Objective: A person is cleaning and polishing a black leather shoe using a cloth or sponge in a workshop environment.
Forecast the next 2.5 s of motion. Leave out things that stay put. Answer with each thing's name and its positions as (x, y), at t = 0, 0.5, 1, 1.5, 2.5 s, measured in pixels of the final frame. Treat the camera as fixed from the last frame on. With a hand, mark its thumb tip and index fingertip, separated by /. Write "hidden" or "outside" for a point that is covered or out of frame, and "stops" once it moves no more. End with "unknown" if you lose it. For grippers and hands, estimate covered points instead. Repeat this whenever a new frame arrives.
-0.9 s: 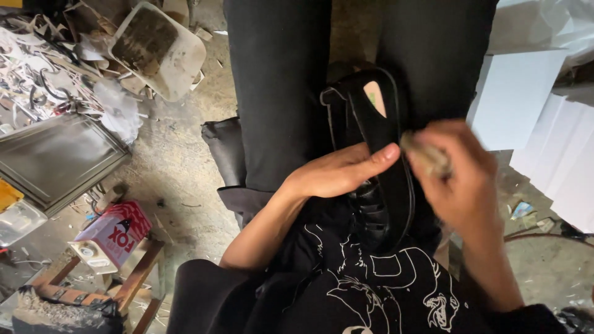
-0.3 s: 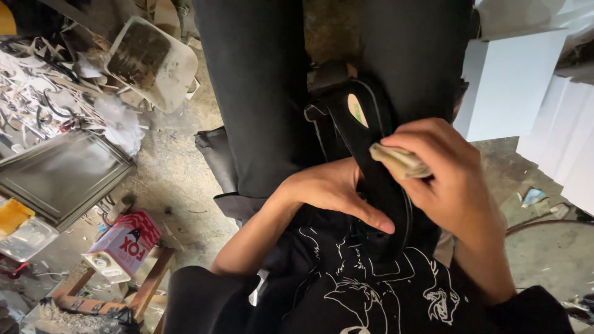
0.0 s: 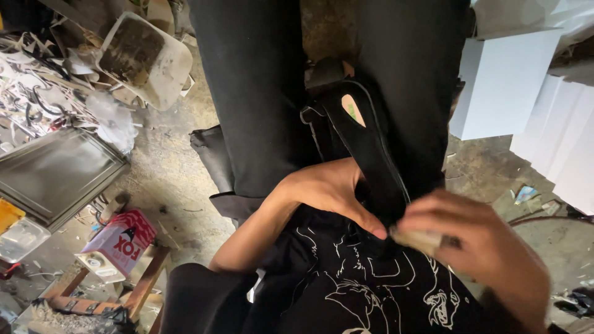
black leather shoe: (369, 170) (369, 171) (370, 173) (366, 180) (326, 207)
folded beige cleaning pad: (420, 239) (433, 141) (428, 151) (483, 220) (446, 198)
left hand: (382, 238)/(402, 211) (375, 244)/(389, 219) (370, 243)/(387, 222) (366, 258)/(384, 233) (299, 238)/(350, 200)
right hand: (416, 241)/(393, 227) (412, 134)/(425, 110) (408, 147)/(416, 125) (455, 219)/(466, 198) (423, 201)/(426, 175)

